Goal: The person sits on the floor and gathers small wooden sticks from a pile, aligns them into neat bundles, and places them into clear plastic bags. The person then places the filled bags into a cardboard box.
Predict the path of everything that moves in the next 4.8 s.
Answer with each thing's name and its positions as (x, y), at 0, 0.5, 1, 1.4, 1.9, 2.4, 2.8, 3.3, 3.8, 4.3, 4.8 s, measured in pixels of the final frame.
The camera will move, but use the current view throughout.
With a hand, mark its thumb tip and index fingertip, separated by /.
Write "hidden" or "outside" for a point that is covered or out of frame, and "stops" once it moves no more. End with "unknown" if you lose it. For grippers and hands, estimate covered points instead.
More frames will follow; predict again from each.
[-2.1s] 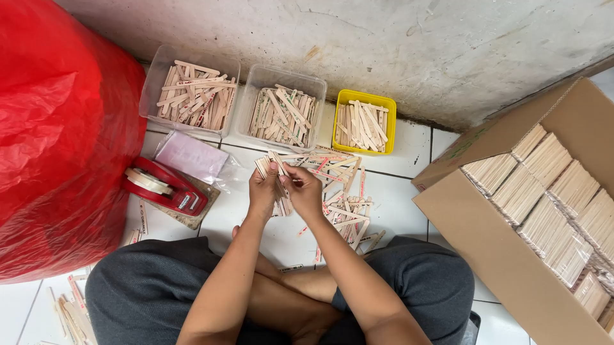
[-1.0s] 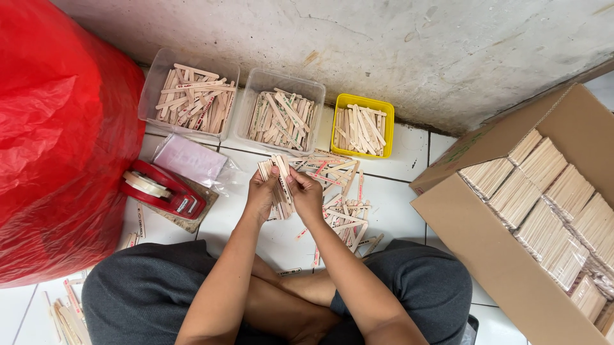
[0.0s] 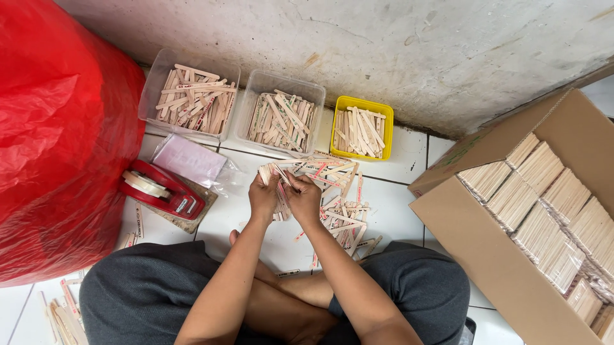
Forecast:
left hand: (276, 168)/(277, 171) (279, 169)/(279, 172) (277, 167)/(276, 170) (283, 169)/(282, 171) (280, 166)/(280, 167) (279, 167)/(277, 167) (287, 172)/(282, 169) stops
right hand: (286, 185)/(287, 171) (283, 184)/(284, 175) (285, 182)/(282, 168) (284, 184)/(287, 173) (292, 178)/(291, 169) (286, 181)/(285, 168) (289, 191)/(289, 172) (276, 225)/(285, 155) (275, 228)/(282, 159) (283, 222)/(285, 162) (288, 182)/(287, 161)

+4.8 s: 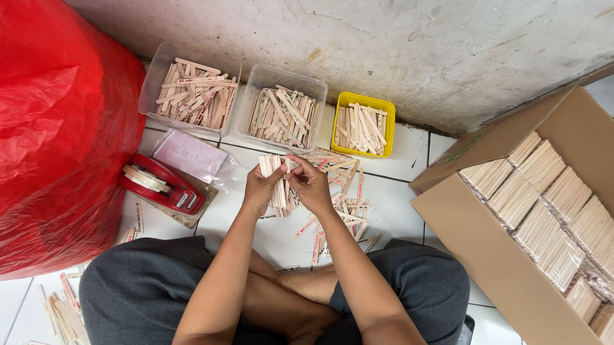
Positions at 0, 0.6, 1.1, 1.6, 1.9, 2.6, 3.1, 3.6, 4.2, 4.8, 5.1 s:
bundle of wooden sticks: (276, 180) (271, 174) (268, 176) (267, 176) (269, 174) (270, 175) (252, 177) (263, 183) (274, 183) stops
left hand: (288, 165)/(283, 160) (279, 161)/(275, 158) (273, 159)/(272, 156) (273, 159)/(272, 156) (277, 157)/(275, 155) (263, 153)/(274, 155) (247, 155)/(256, 160) (270, 167)/(269, 173) (285, 168)/(281, 170) stops
right hand: (288, 177)/(288, 156) (276, 186)/(280, 164) (279, 183)/(291, 155) (283, 184)/(287, 156) (267, 197)/(279, 164) (269, 197)/(277, 169) (285, 189)/(291, 183) (294, 178)/(292, 172) (285, 180)/(285, 173) stops

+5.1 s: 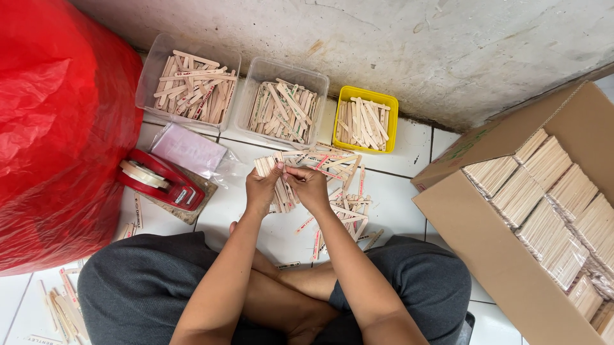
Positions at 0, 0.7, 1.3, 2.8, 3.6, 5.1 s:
bundle of wooden sticks: (273, 178) (272, 178) (268, 177) (258, 176) (270, 178) (271, 185)
left hand: (284, 163)/(281, 165) (281, 160)/(279, 163) (274, 157)/(274, 156) (267, 158)/(266, 164) (280, 162)/(276, 165) (289, 177)/(285, 173)
right hand: (284, 176)/(285, 167) (282, 176)/(281, 165) (278, 177)/(278, 168) (287, 178)/(285, 174) (282, 176)/(278, 167) (275, 223)/(286, 146)

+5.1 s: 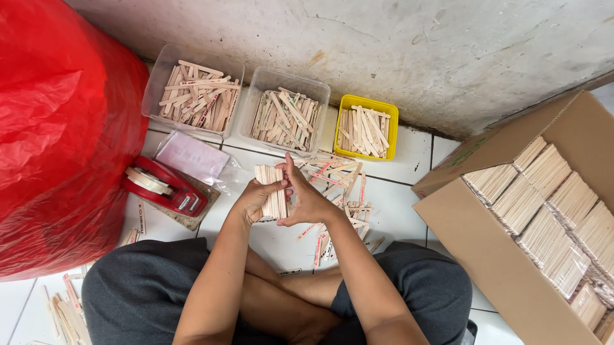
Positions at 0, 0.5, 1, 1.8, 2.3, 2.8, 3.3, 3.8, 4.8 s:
bundle of wooden sticks: (272, 192) (267, 183) (268, 185) (140, 175) (143, 172) (147, 173) (160, 173) (166, 168) (222, 176)
left hand: (291, 184)/(287, 180) (279, 170)/(274, 165) (278, 169)/(274, 167) (142, 152)/(142, 153) (150, 151)/(149, 150) (154, 151)/(152, 151) (167, 152)/(164, 154) (174, 147)/(173, 148) (231, 165)/(229, 158)
right hand: (276, 230)/(288, 153) (280, 205)/(284, 174) (276, 200)/(276, 196) (237, 174)/(234, 173) (239, 171)/(245, 169) (222, 162)/(219, 164) (247, 178)/(242, 178) (235, 180)/(236, 183) (283, 165)/(292, 162)

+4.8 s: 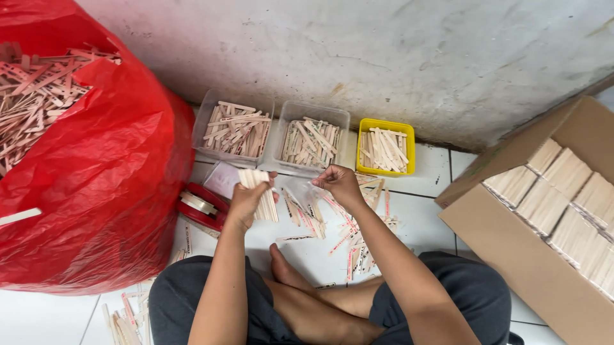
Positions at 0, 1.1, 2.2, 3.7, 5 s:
bundle of wooden sticks: (259, 195) (248, 188) (304, 191) (361, 189) (406, 178)
small clear plastic bag: (300, 182) (269, 173) (319, 173) (374, 168) (346, 162)
left hand: (266, 185)/(265, 179) (254, 169)/(255, 170) (307, 174)/(305, 170) (360, 171)/(350, 165) (333, 166)/(327, 170)
right hand: (312, 183)/(319, 180) (273, 194)/(272, 173) (315, 202)/(327, 190) (374, 173)/(381, 181) (421, 174)/(429, 184)

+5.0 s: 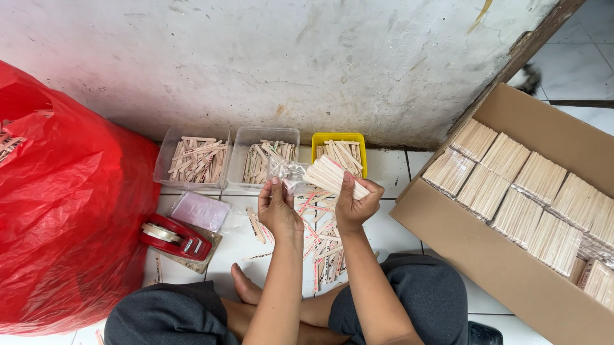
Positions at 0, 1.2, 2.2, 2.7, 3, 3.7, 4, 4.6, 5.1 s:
bundle of wooden sticks: (336, 179) (318, 183) (289, 186) (269, 186) (257, 195) (204, 214) (208, 215) stops
small clear plastic bag: (288, 172) (288, 173) (277, 178) (264, 180) (252, 191) (200, 212) (205, 213) stops
left hand: (274, 178)/(272, 183) (300, 182)/(263, 193) (285, 170)/(281, 163) (278, 177)/(281, 173) (269, 185)/(269, 183) (213, 198)/(215, 202) stops
right hand: (348, 173)/(358, 182) (335, 169)/(342, 178) (309, 181)/(308, 180) (288, 200)/(292, 189) (276, 203)/(280, 199) (273, 235)/(280, 224) (287, 225)/(288, 219) (292, 221)/(287, 216) (284, 229)/(285, 225)

